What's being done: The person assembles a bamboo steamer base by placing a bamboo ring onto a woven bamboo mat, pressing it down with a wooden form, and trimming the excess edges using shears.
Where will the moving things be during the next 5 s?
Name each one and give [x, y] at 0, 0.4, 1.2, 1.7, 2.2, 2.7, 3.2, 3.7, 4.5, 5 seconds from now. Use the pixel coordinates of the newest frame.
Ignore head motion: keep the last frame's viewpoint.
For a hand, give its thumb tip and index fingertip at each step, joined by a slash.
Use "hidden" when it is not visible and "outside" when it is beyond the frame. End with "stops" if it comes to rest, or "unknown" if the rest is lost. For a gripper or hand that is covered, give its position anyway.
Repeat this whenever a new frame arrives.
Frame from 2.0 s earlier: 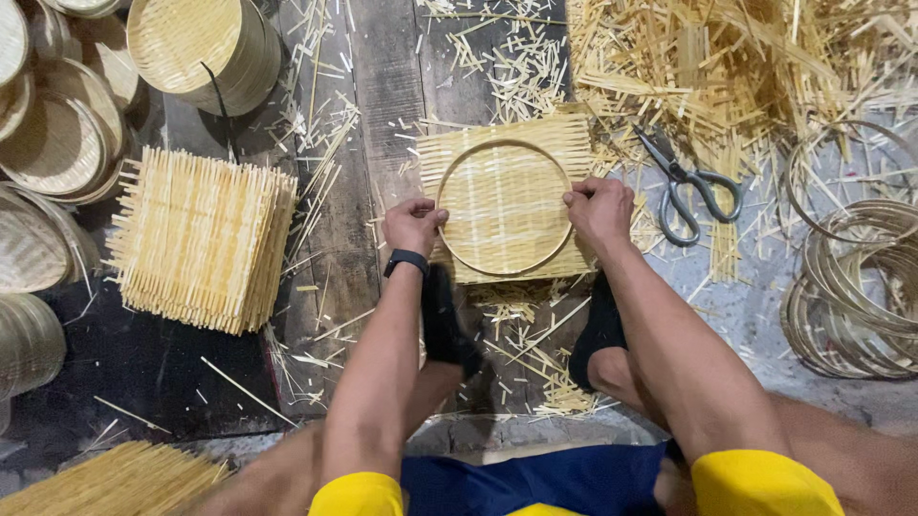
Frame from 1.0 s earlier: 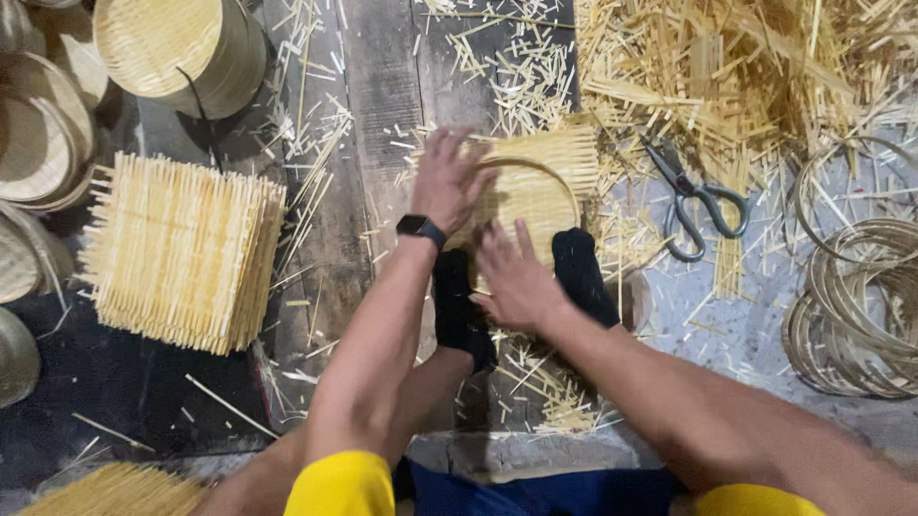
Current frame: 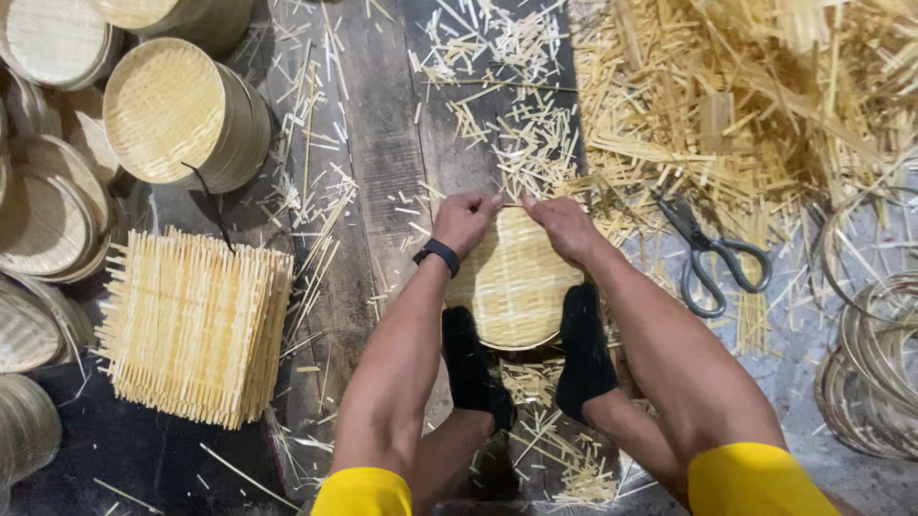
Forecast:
thin bamboo ring: [515, 280] [523, 286] [516, 269] [511, 308] [504, 297] [517, 317] [519, 319] [522, 324] [520, 322] [529, 324]
woven bamboo mat: [515, 280] [523, 286] [516, 266] [511, 303] [501, 293] [514, 316] [517, 318] [519, 321] [517, 318] [528, 321]
round wooden form with block handle: hidden hidden [479, 256] [509, 313] [501, 297] [520, 313] [524, 316] [526, 319] [518, 321] [529, 321]
large metal shears: [704, 249] [704, 249] [704, 249] [694, 259] [693, 317] [634, 326] [638, 322] [614, 291] [610, 287] [591, 274]
left hand: [501, 200]/[493, 206] [460, 220]/[460, 233] [497, 282]/[476, 276] [535, 354]/[499, 304] [509, 290]/[487, 252] [549, 325]/[481, 278] [552, 332]/[487, 278] [550, 343]/[500, 283] [544, 335]/[497, 279] [567, 316]/[503, 283]
right hand: [530, 201]/[548, 229] [485, 208]/[506, 230] [804, 284]/[819, 285] [697, 300]/[727, 273] [678, 340]/[697, 339] [603, 343]/[606, 335] [628, 345]/[658, 330] [619, 308]/[648, 300] [614, 307]/[647, 289] [630, 287]/[648, 282]

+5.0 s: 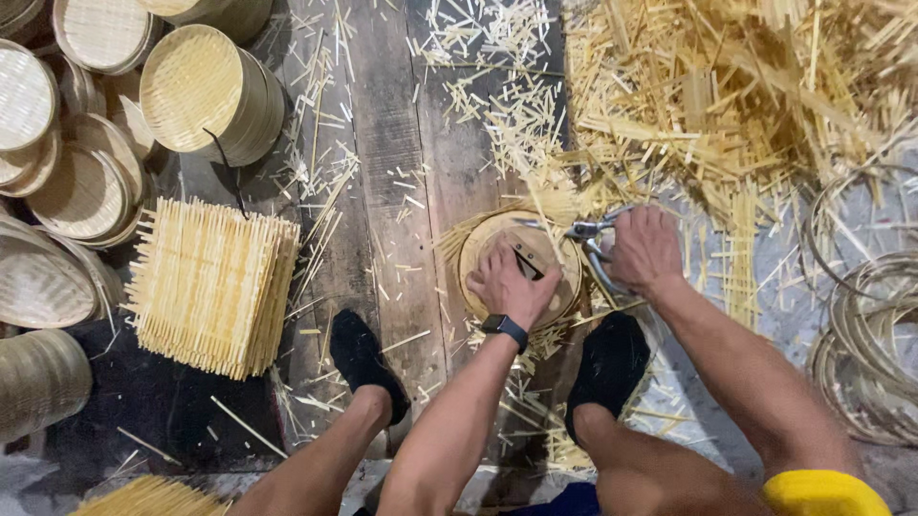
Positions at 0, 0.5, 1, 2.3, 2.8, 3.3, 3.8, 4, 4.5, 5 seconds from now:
thin bamboo ring: [521, 272] [522, 273] [522, 278] [522, 278] [523, 284] [526, 286] [524, 289] [520, 289] [523, 286] [531, 291]
woven bamboo mat: [519, 269] [522, 271] [522, 278] [522, 278] [523, 284] [526, 286] [524, 289] [520, 289] [523, 286] [531, 291]
round wooden form with block handle: [521, 269] [525, 270] [526, 278] [524, 278] [524, 284] [528, 287] [527, 290] [521, 291] [520, 292] [528, 296]
large metal shears: [591, 232] [619, 240] [612, 241] [603, 241] [604, 233] [598, 252] [594, 247] [599, 244] [708, 214] [709, 223]
left hand: [556, 265]/[498, 233] [560, 298]/[533, 241] [544, 322]/[549, 259] [536, 306]/[518, 234] [518, 323]/[544, 250] [528, 323]/[552, 255] [515, 324]/[560, 272] [506, 326]/[555, 284] [493, 240]/[483, 234] [515, 234]/[507, 231]
right hand: [628, 245]/[647, 240] [621, 250]/[646, 240] [626, 251]/[645, 239] [621, 248]/[638, 238] [619, 248]/[649, 228] [626, 274]/[651, 259] [607, 269]/[639, 251] [617, 259]/[641, 254] [662, 260]/[681, 241] [581, 266]/[593, 272]

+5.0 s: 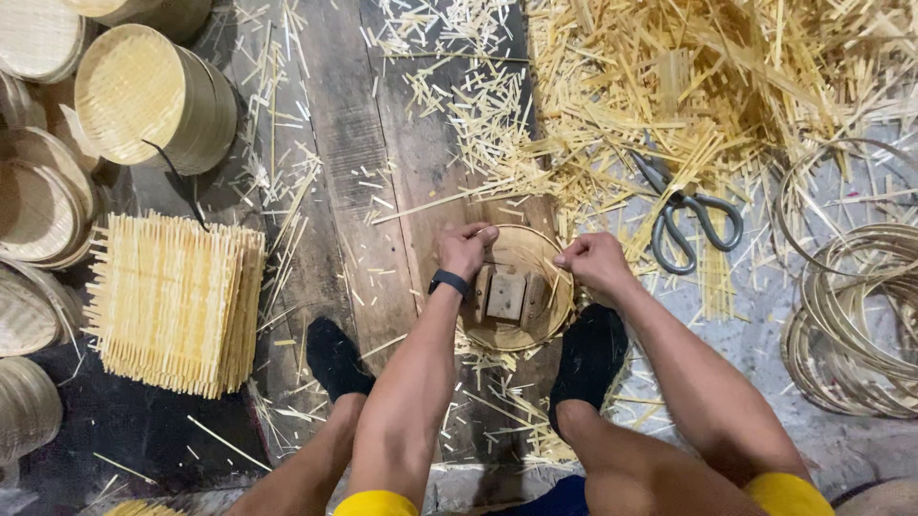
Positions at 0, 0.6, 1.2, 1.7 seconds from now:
thin bamboo ring: [511, 288] [511, 284] [496, 266] [520, 256]
woven bamboo mat: [511, 288] [511, 284] [496, 266] [521, 251]
round wooden form with block handle: [508, 294] [509, 288] [495, 266] [527, 291]
left hand: [490, 231]/[483, 228] [453, 278]/[445, 277] [479, 310]/[476, 302] [496, 295]/[487, 258]
right hand: [558, 260]/[571, 265] [565, 278]/[572, 282] [543, 294]/[547, 300] [540, 274]/[525, 263]

